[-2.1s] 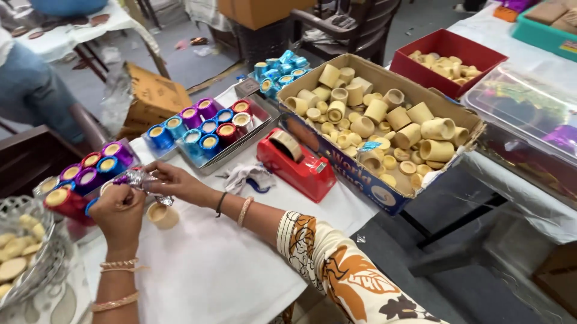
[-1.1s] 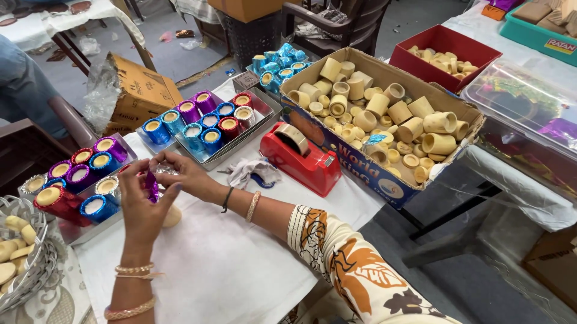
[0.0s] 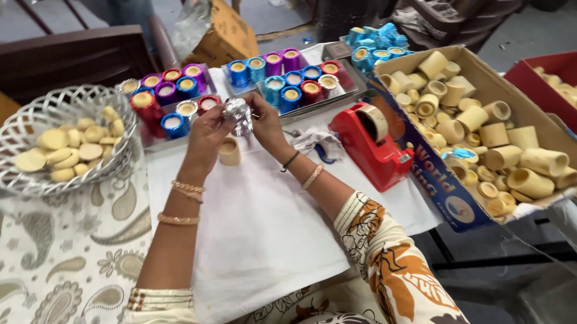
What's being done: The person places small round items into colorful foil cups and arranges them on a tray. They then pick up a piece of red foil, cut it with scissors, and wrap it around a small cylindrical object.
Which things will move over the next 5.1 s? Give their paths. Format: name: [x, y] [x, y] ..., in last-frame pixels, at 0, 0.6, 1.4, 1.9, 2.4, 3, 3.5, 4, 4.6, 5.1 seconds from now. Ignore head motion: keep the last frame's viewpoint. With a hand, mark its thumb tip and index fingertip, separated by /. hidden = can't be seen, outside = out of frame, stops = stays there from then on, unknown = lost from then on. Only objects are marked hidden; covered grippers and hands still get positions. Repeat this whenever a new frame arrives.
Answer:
small wooden cup: [229, 151] [229, 151] [229, 151] [223, 139] [230, 133] [234, 135] [239, 138] [241, 138] [237, 138] [235, 131]
left hand: [235, 122]/[237, 111] [227, 119]/[224, 111] [241, 125]/[237, 114] [89, 153]/[97, 132] unknown
right hand: [239, 115]/[242, 105] [236, 114]/[233, 103] [239, 112]/[247, 103] [224, 147]/[221, 129] [226, 125]/[236, 117] [226, 122]/[230, 121] [229, 122]/[232, 121] [233, 120]/[233, 121] [226, 129]/[227, 123] [224, 136]/[227, 125]

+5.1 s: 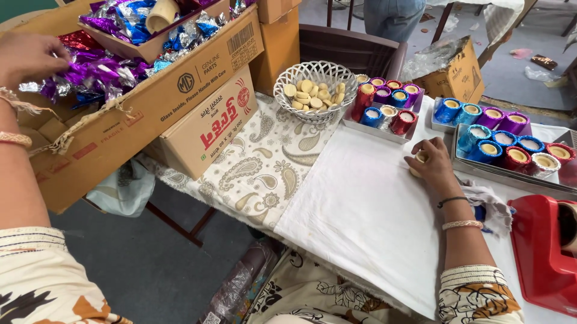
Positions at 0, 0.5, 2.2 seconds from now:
small wooden cup: [420, 160] [423, 171] [423, 171]
purple foil sheet: [81, 68] [171, 41] [367, 181]
left hand: [66, 65]/[66, 63] [134, 1]/[140, 6] [204, 110]/[197, 96]
right hand: [405, 159]/[415, 153] [419, 138]/[417, 138] [366, 169]/[361, 171]

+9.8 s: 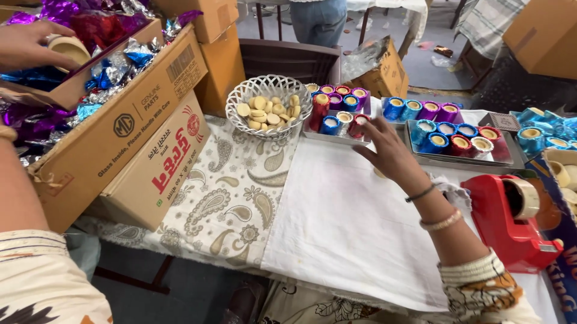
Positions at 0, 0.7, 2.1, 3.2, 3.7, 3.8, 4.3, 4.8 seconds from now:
large wooden cup: [68, 52] [111, 28] [77, 28] [86, 42] [107, 50] [102, 54] [90, 46] hidden
red foil sheet: [97, 29] [97, 29] [97, 29] [97, 29] [118, 25] [121, 32] [145, 26] [357, 138]
crumpled blue foil sheet: [32, 76] [32, 76] [74, 54] [50, 56] outside outside hidden hidden
left hand: [76, 66]/[69, 35] [96, 30]/[95, 26] [41, 30]/[41, 26] [37, 17]/[19, 22] [118, 62]/[108, 35] [119, 62]/[111, 28] [105, 55]/[96, 41] unknown
right hand: [352, 149]/[355, 132] [192, 56]/[189, 29] [102, 44]/[88, 23] [114, 59]/[105, 57] [139, 30]/[141, 23] [140, 17]/[143, 17] [228, 17]/[230, 25] [361, 117]/[361, 97]

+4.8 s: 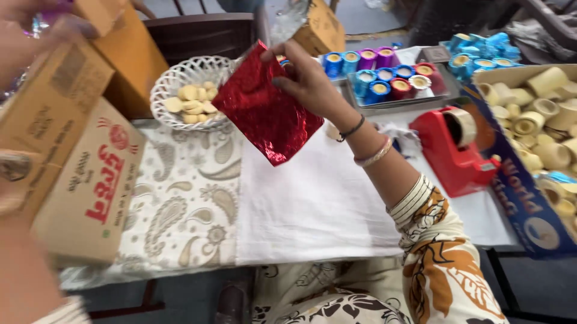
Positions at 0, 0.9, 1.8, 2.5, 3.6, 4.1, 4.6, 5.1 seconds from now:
red foil sheet: [268, 103] [311, 139] [317, 137] [307, 143] [305, 136] [289, 130] stops
blue-handled scissors: [392, 136] [392, 136] [392, 136] [392, 136] [378, 111] [354, 103] [362, 110] [361, 113]
stained white rag: [403, 140] [403, 140] [380, 124] [398, 110] [380, 123] [380, 120] hidden hidden
right hand: [274, 78]/[266, 57] [326, 124]/[327, 118] [381, 135]/[381, 123] [386, 121]/[381, 110] [374, 130]/[368, 102] [365, 113]/[349, 108] [374, 120]/[357, 119] [371, 123]/[358, 122]

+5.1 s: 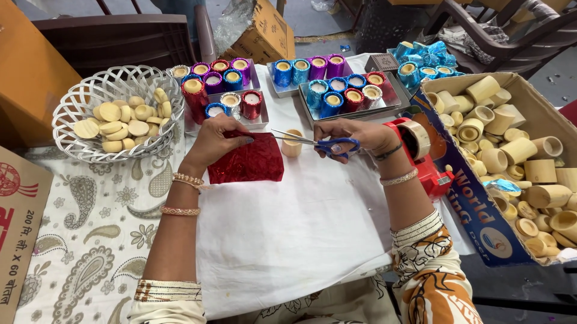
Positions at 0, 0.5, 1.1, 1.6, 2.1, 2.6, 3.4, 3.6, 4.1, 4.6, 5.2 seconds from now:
red foil sheet: [246, 158] [247, 158] [251, 159] [256, 161] [261, 162] [265, 163] [267, 164] [267, 163] [270, 165] stops
blue-handled scissors: [325, 144] [324, 144] [319, 148] [315, 151] [313, 152] [310, 153] stops
left hand: [250, 142]/[249, 133] [251, 143]/[250, 134] [257, 145]/[254, 138] [263, 147]/[260, 140] [265, 148]/[262, 143] [267, 149]/[267, 144] [271, 152]/[271, 143] [269, 151]/[272, 131] [269, 148]/[275, 125] [272, 150]/[279, 125] [267, 153]/[271, 123]
right hand: [336, 153]/[322, 148] [332, 153]/[322, 149] [325, 157]/[317, 152] [325, 162]/[317, 153] [323, 165]/[317, 157] [321, 167]/[316, 157] [316, 167]/[311, 157] [317, 166]/[313, 156] [314, 164]/[305, 145] [312, 164]/[302, 137] [313, 163]/[305, 137]

